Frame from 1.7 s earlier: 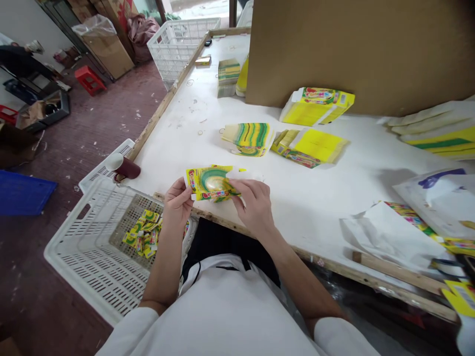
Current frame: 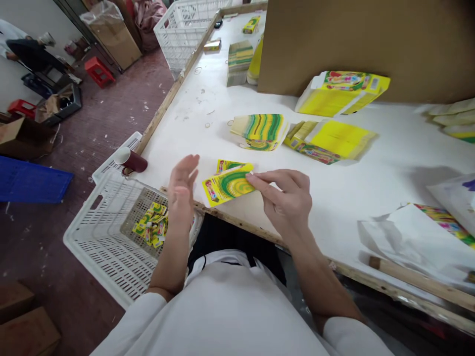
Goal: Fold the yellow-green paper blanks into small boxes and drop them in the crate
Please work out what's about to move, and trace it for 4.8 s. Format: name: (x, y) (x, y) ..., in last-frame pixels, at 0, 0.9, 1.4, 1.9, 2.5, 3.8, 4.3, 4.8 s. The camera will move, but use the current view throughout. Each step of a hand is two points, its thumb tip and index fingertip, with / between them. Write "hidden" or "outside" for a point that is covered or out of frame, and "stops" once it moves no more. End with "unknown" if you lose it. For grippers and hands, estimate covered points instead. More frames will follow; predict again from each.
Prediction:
yellow-green paper box blank: (230, 185) (231, 198) (231, 192) (222, 193) (162, 196) hidden hidden hidden
yellow-green paper box blank: hidden hidden hidden hidden (235, 172) (218, 195) (234, 207) (226, 205)
left hand: (196, 188)/(201, 164) (240, 216)/(241, 197) (232, 212)/(221, 183) (215, 189)/(205, 178) (159, 194)/(151, 190) (194, 201)/(203, 174) (237, 219)/(237, 189) (231, 210)/(222, 185)
right hand: (255, 185)/(239, 182) (227, 204)/(223, 176) (241, 198)/(232, 185) (236, 202)/(226, 192) (241, 192)/(249, 165) (243, 198)/(229, 194) (234, 198)/(226, 183) (233, 206)/(222, 187)

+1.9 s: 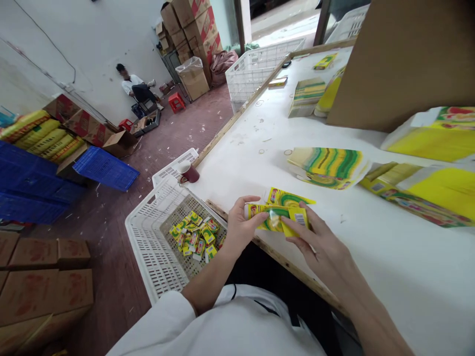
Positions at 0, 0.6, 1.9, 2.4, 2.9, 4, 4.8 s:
yellow-green paper box blank: (278, 219) (212, 206) hidden hidden hidden hidden hidden
yellow-green paper box blank: hidden (294, 201) (273, 220) (290, 237) (279, 232) (235, 211) hidden
yellow-green paper box blank: hidden hidden hidden hidden hidden (292, 201) (259, 216)
left hand: (271, 212)/(259, 200) (211, 203)/(204, 198) (253, 218)/(260, 196) (288, 252)/(295, 219) (282, 240)/(277, 211) (226, 206)/(215, 196) (241, 198)/(262, 197)
right hand: (290, 233)/(280, 219) (298, 224)/(314, 197) (302, 231)/(286, 223) (292, 228)/(283, 209) (288, 237)/(279, 213) (283, 225)/(304, 199) (264, 245)/(275, 221)

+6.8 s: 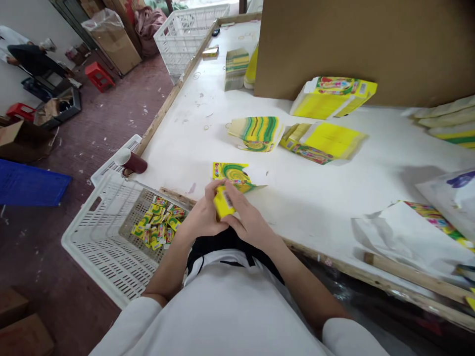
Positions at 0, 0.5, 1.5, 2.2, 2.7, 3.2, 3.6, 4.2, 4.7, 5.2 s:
yellow-green paper box blank: hidden (230, 172) (209, 199) (205, 187) (217, 191) (227, 195) (230, 203) (227, 192) (220, 190) (180, 193)
left hand: (229, 217)/(226, 186) (211, 193)/(197, 181) (219, 205)/(215, 179) (190, 179)/(217, 175) (207, 186)/(212, 182) (225, 213)/(218, 176) (234, 217)/(233, 188) (227, 202)/(206, 175) (209, 188)/(199, 178) (169, 189)/(164, 184)
right hand: (226, 213)/(223, 184) (232, 207)/(223, 196) (218, 226)/(220, 194) (213, 212)/(217, 192) (224, 199)/(224, 193) (228, 207)/(219, 200) (230, 198)/(218, 187) (241, 194)/(234, 175) (232, 203)/(225, 189) (227, 193)/(230, 171)

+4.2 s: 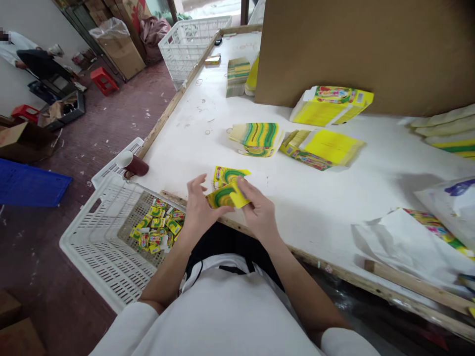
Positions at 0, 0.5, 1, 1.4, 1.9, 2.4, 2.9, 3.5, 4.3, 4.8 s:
yellow-green paper box blank: (228, 196) (221, 194) (181, 196) hidden hidden hidden hidden hidden hidden hidden
stack of yellow-green paper blanks: (230, 177) (230, 177) (230, 177) (230, 177) (230, 177) (225, 184) (217, 190) stops
yellow-green paper box blank: hidden hidden hidden hidden hidden hidden hidden (226, 187) (195, 199) (216, 198)
left hand: (227, 205)/(207, 178) (210, 192)/(201, 182) (170, 191)/(165, 187) (173, 200)/(167, 192) (214, 182)/(204, 167) (215, 178)/(214, 175) (213, 181)/(210, 174) (207, 186)/(202, 175) (191, 191)/(201, 191) (207, 197)/(212, 192)
right hand: (241, 198)/(235, 179) (232, 207)/(226, 192) (228, 197)/(231, 175) (241, 191)/(239, 177) (250, 188)/(257, 169) (252, 183)/(263, 169) (240, 197)/(235, 185) (236, 204)/(238, 183) (206, 229)/(207, 200) (226, 206)/(219, 200)

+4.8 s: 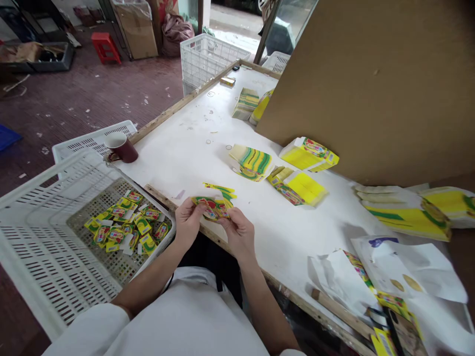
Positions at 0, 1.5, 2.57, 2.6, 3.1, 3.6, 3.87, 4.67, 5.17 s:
yellow-green paper box blank: hidden hidden (220, 198) (220, 198) (210, 202) (213, 209) (212, 213) (215, 225) (215, 209)
left hand: (206, 204)/(209, 200) (214, 209)/(200, 189) (155, 197)/(145, 186) (162, 197)/(153, 187) (201, 207)/(199, 190) (205, 208)/(209, 208) (195, 220)/(198, 185) (217, 239)/(223, 216) (210, 220)/(198, 194)
right hand: (219, 217)/(215, 209) (230, 210)/(238, 188) (224, 213)/(231, 196) (225, 213)/(232, 197) (220, 222)/(232, 205) (215, 225)/(218, 217) (230, 223)/(221, 219) (215, 233)/(219, 202) (226, 222)/(225, 206)

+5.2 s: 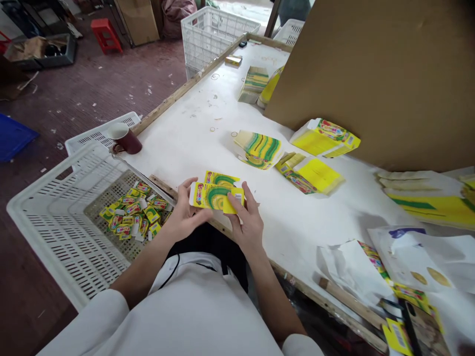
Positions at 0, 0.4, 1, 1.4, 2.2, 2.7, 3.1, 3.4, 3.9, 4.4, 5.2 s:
yellow-green paper box blank: (217, 198) (214, 202) (138, 188) hidden hidden hidden hidden hidden hidden hidden hidden
yellow-green paper box blank: hidden hidden (221, 185) (212, 195) (223, 200) (224, 206) (226, 211) (228, 204) (217, 204) hidden hidden
yellow-green paper box blank: hidden hidden hidden hidden hidden hidden hidden hidden hidden (221, 187) (218, 198)
right hand: (228, 211)/(226, 194) (224, 215)/(218, 208) (235, 199)/(236, 183) (221, 213)/(233, 193) (229, 208)/(234, 213) (238, 211)/(253, 185) (224, 211)/(225, 186) (237, 208)/(247, 186) (224, 219)/(220, 208) (233, 198)/(234, 186) (218, 215)/(222, 204)

